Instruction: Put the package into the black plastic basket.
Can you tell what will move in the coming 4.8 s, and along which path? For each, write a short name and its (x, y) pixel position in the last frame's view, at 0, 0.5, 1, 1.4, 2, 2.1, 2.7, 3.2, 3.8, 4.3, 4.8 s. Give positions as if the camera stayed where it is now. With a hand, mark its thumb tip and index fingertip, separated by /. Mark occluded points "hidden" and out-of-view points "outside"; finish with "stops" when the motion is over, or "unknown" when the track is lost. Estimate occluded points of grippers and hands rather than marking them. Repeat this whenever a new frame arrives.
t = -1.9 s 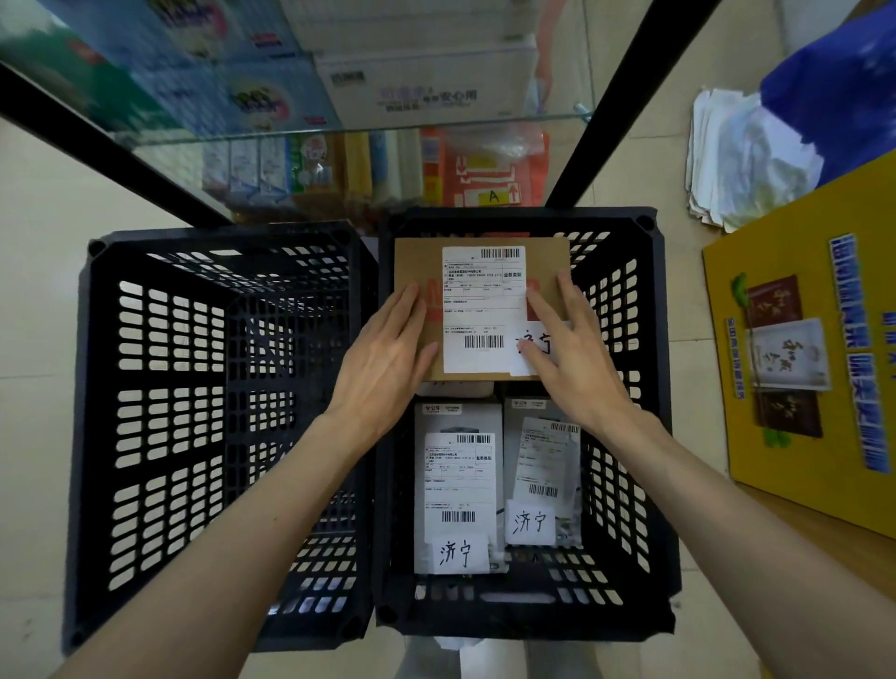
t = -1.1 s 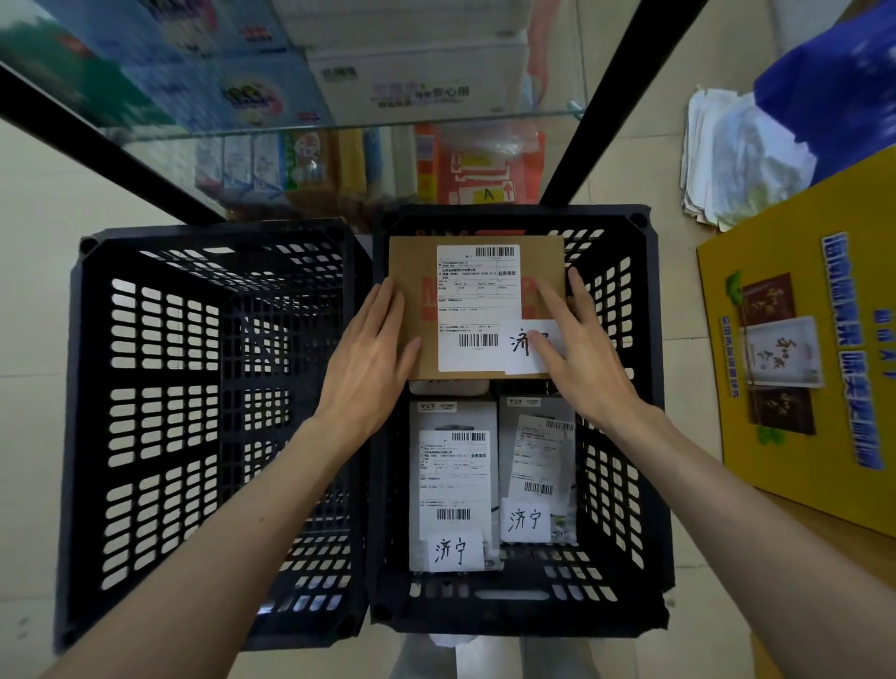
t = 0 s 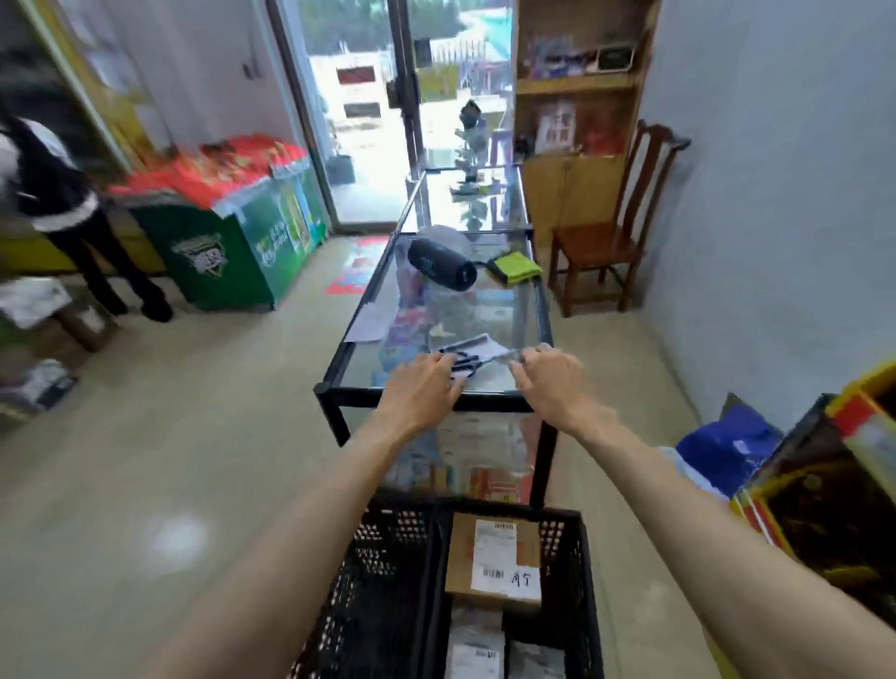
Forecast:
left hand: (462, 376)/(452, 362) (263, 325)/(243, 316) unknown
right hand: (514, 361)/(523, 367) (352, 274)/(366, 271) outside unknown

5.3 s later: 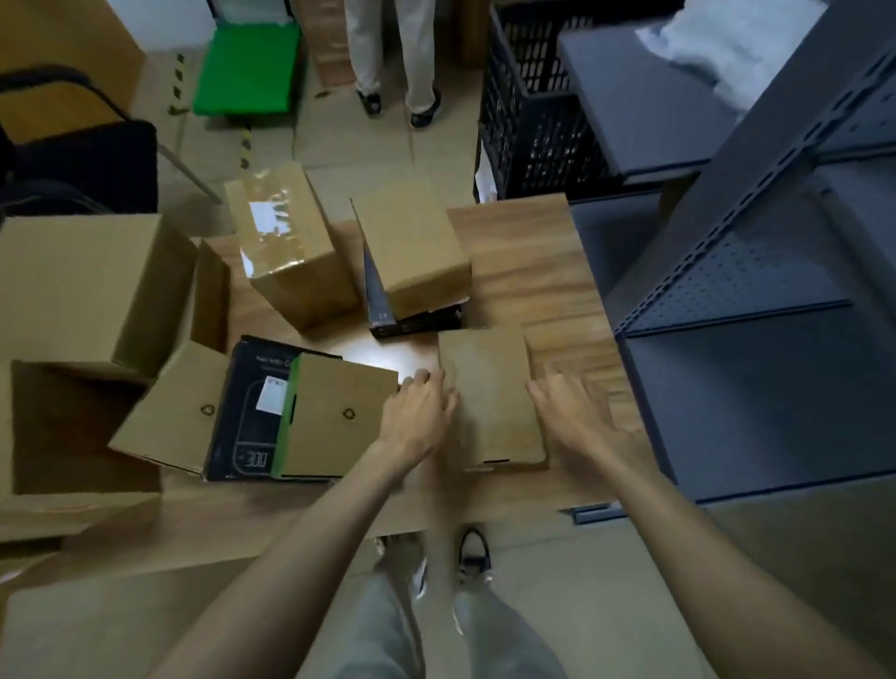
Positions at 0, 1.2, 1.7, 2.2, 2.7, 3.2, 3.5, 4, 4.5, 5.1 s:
small flat cardboard package: (490, 396) (474, 378) (485, 399) (497, 375) (493, 82) hidden hidden hidden hidden hidden
left hand: (454, 386)/(442, 375) (472, 370)/(476, 354) (452, 387)/(446, 365) (455, 376)/(463, 358) (396, 81)/(372, 81) unknown
right hand: (531, 377)/(544, 381) (498, 382)/(493, 372) (514, 407)/(519, 406) (535, 386)/(543, 375) (602, 63)/(602, 76) unknown

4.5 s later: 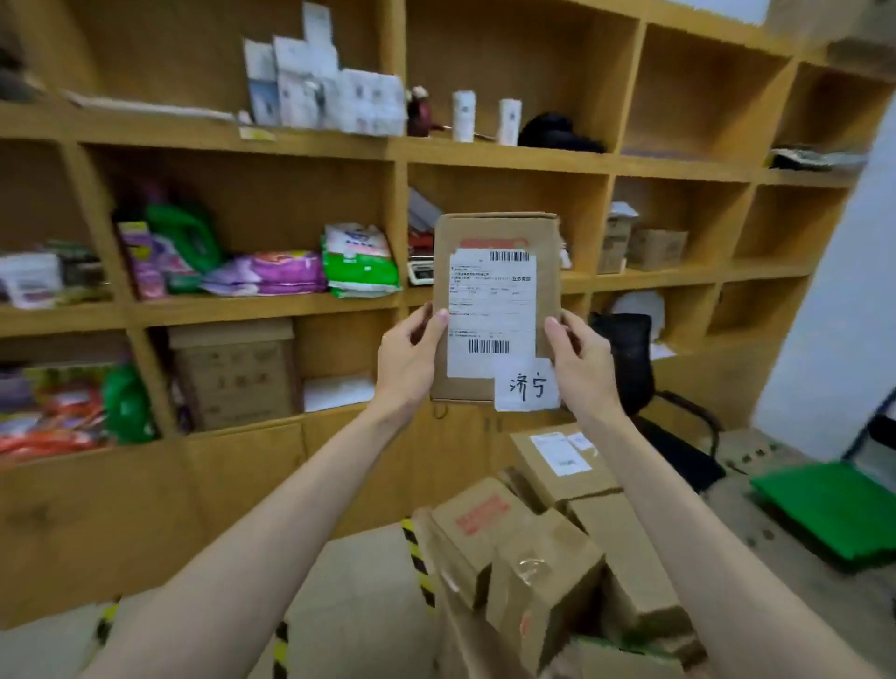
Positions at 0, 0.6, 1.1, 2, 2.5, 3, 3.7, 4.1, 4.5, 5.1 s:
small flat cardboard package: (497, 308) outside outside outside outside outside outside outside outside outside
left hand: (444, 307)/(435, 306) outside unknown
right hand: (547, 318)/(547, 310) outside outside outside outside outside outside outside outside outside

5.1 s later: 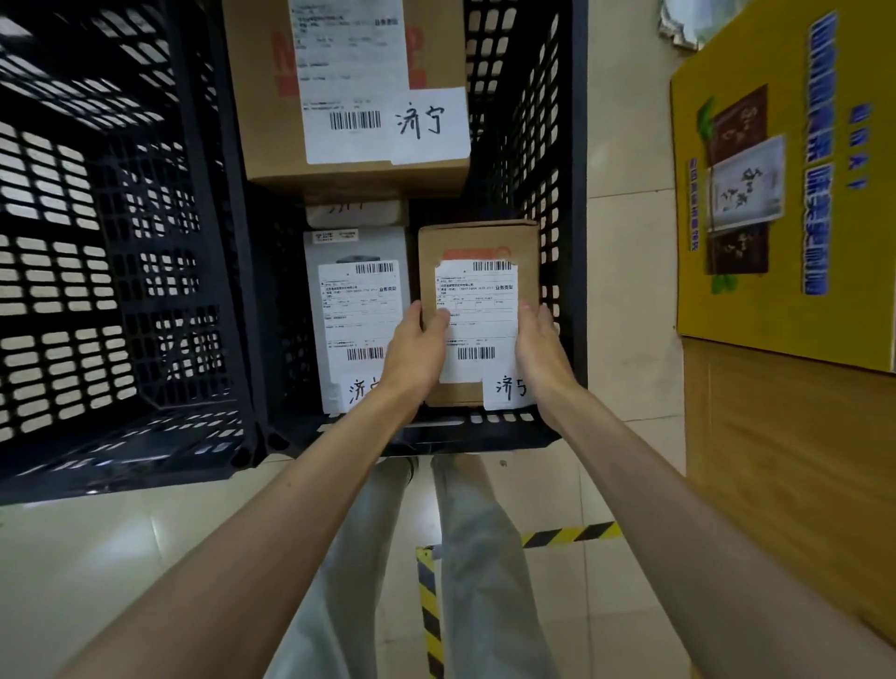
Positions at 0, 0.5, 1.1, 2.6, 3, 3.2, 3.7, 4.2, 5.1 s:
left hand: (439, 304)/(423, 297) (449, 307)/(434, 299) (448, 347)/(450, 357) unknown
right hand: (526, 296)/(530, 298) (521, 306)/(512, 314) (494, 340)/(492, 335) unknown

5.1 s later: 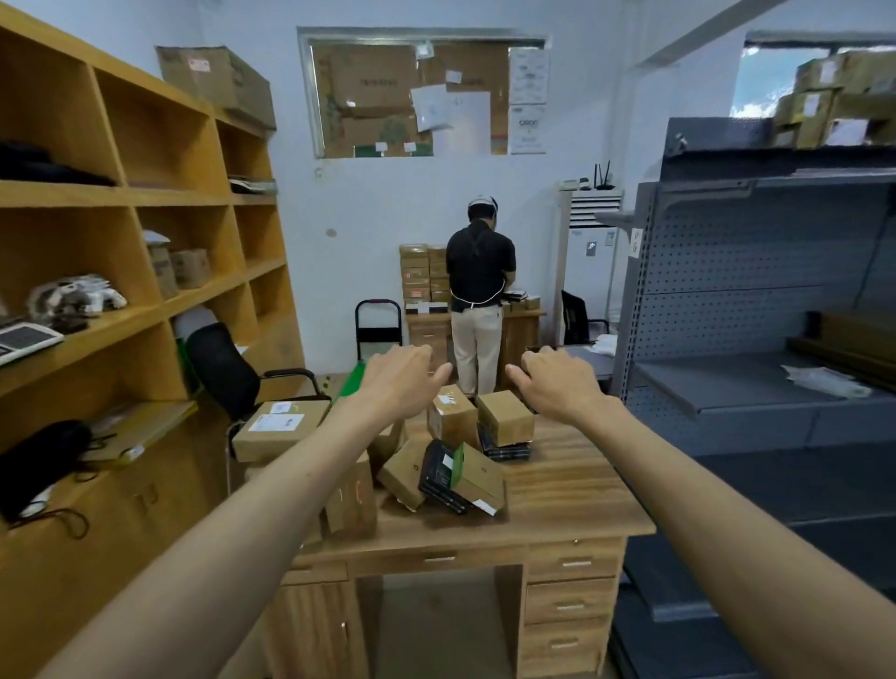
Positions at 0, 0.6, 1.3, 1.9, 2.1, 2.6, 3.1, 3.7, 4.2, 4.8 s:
taped cardboard package: (452, 417) (452, 417) (452, 417) (452, 417) (452, 417) (448, 411) (453, 412) (442, 417) (439, 423) (442, 382)
left hand: (451, 361)/(430, 369) (440, 343)/(427, 350) (441, 355)/(433, 362) (440, 381)/(437, 391) (444, 395)/(438, 406) (439, 407)/(433, 409) (435, 425)/(430, 438) (427, 419)/(425, 427) (427, 420)/(415, 422) (427, 381)/(423, 383)
right hand: (509, 362)/(528, 376) (481, 339)/(495, 350) (473, 347)/(484, 356) (466, 375)/(475, 384) (461, 388)/(468, 391) (451, 400)/(463, 395) (457, 402)/(469, 395) (459, 404)/(465, 405) (457, 407)/(458, 418) (464, 372)/(461, 383)

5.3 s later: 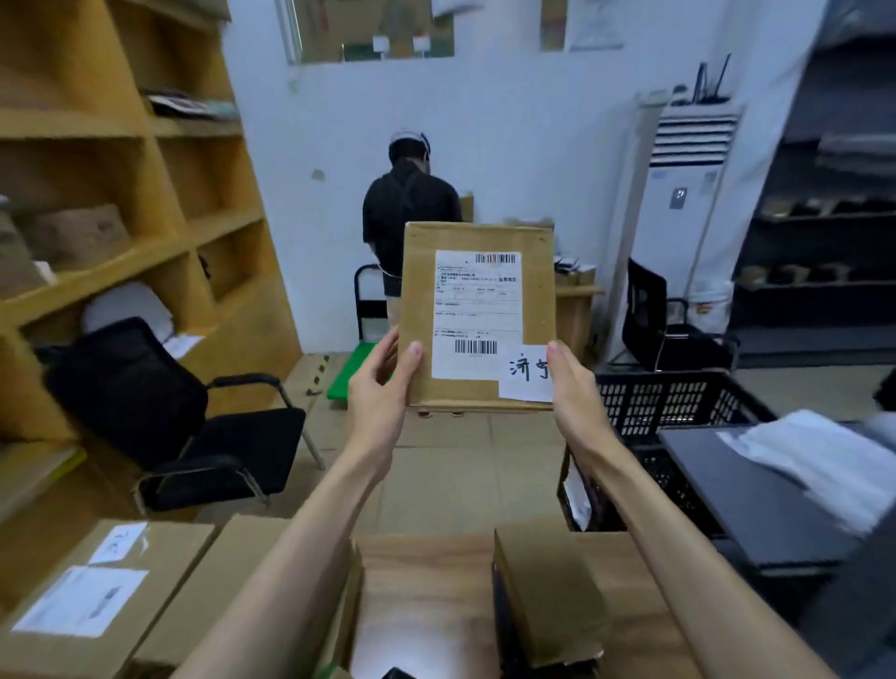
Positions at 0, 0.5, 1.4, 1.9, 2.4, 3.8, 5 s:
taped cardboard package: (479, 316) (503, 266) (55, 355) hidden hidden hidden hidden
left hand: (421, 345)/(403, 327) (432, 298)/(428, 284) outside unknown
right hand: (550, 342)/(526, 339) (594, 302)/(577, 279) (179, 370)/(169, 344) unknown

